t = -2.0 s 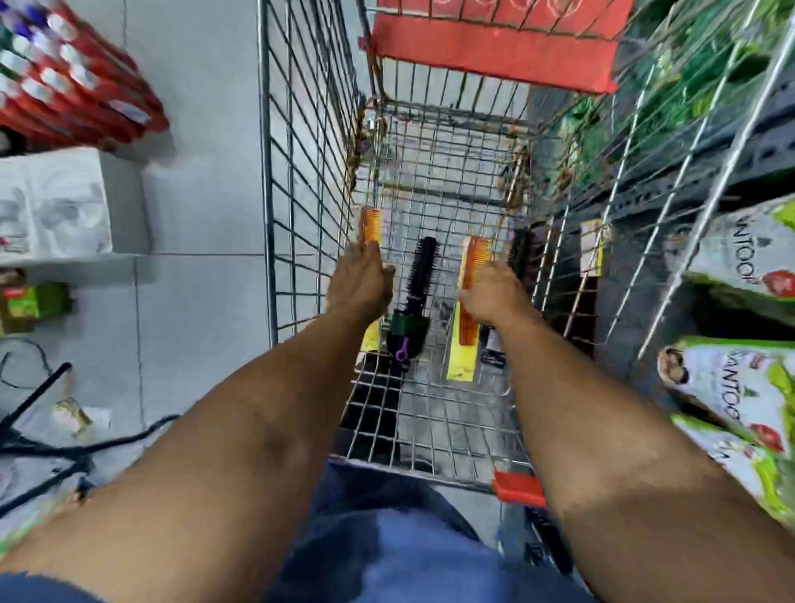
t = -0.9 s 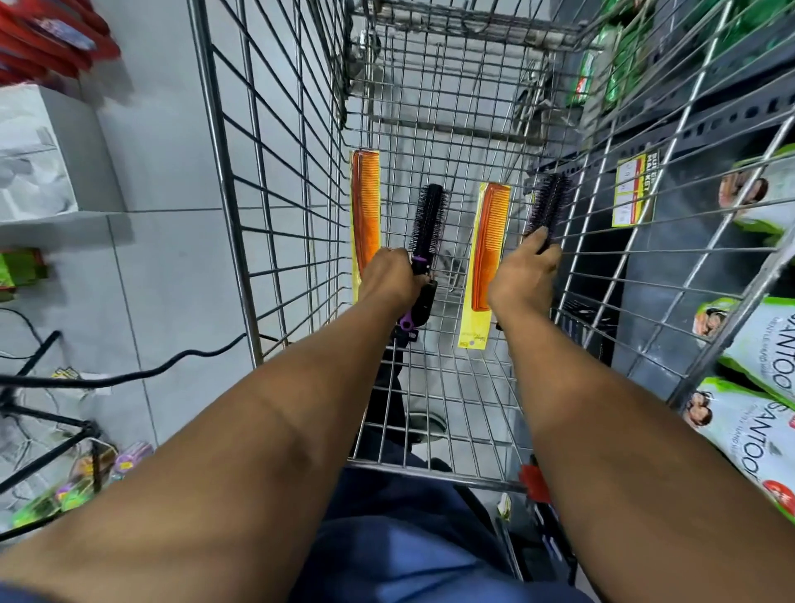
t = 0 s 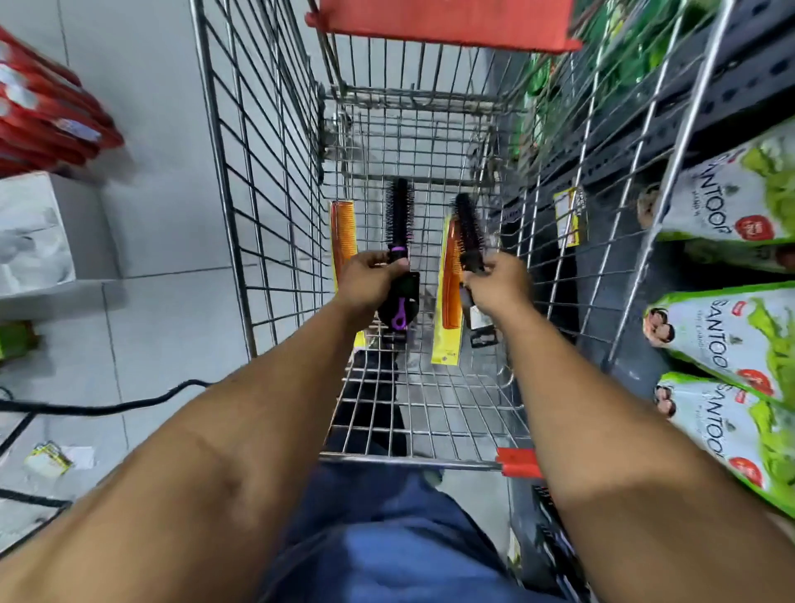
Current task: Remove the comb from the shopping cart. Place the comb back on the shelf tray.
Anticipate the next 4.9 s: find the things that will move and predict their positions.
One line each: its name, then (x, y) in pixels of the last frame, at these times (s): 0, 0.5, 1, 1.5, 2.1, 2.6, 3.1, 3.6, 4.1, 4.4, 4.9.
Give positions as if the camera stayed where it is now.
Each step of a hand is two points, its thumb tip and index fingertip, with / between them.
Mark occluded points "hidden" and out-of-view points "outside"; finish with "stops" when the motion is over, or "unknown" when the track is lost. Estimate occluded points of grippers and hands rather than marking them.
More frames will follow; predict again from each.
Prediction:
round black hairbrush with purple handle and green tag: (399, 259) (395, 246) (585, 324) outside outside outside outside outside outside stops
round black hairbrush with purple handle and white label: (472, 264) (512, 291) outside hidden outside outside outside outside outside stops
left hand: (406, 266)/(403, 265) (405, 260)/(411, 268) (666, 428)/(642, 395) unknown
right hand: (464, 275)/(476, 262) (487, 279)/(487, 281) outside unknown

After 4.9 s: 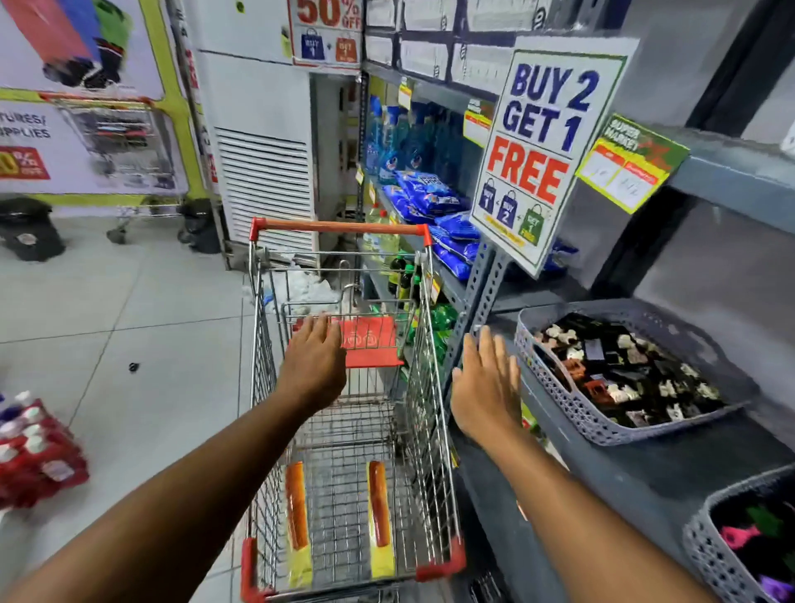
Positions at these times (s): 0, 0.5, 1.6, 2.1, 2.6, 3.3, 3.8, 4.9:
orange comb in yellow packet: (297, 522) (297, 522) (296, 502) (299, 505) (313, 502) (336, 447) (478, 443) outside
orange comb in yellow packet: (379, 518) (379, 518) (376, 507) (377, 508) (377, 497) (404, 444) (584, 483) outside
left hand: (338, 349)/(330, 318) (298, 397)/(296, 368) (308, 525)/(294, 514) (306, 538)/(289, 509) (321, 510)/(315, 518) (336, 455)/(342, 469) (470, 462)/(484, 474) outside
right hand: (460, 367)/(470, 327) (393, 403)/(396, 369) (373, 516)/(392, 494) (378, 526)/(391, 496) (374, 503)/(379, 507) (409, 446)/(405, 462) (586, 484)/(572, 492) outside

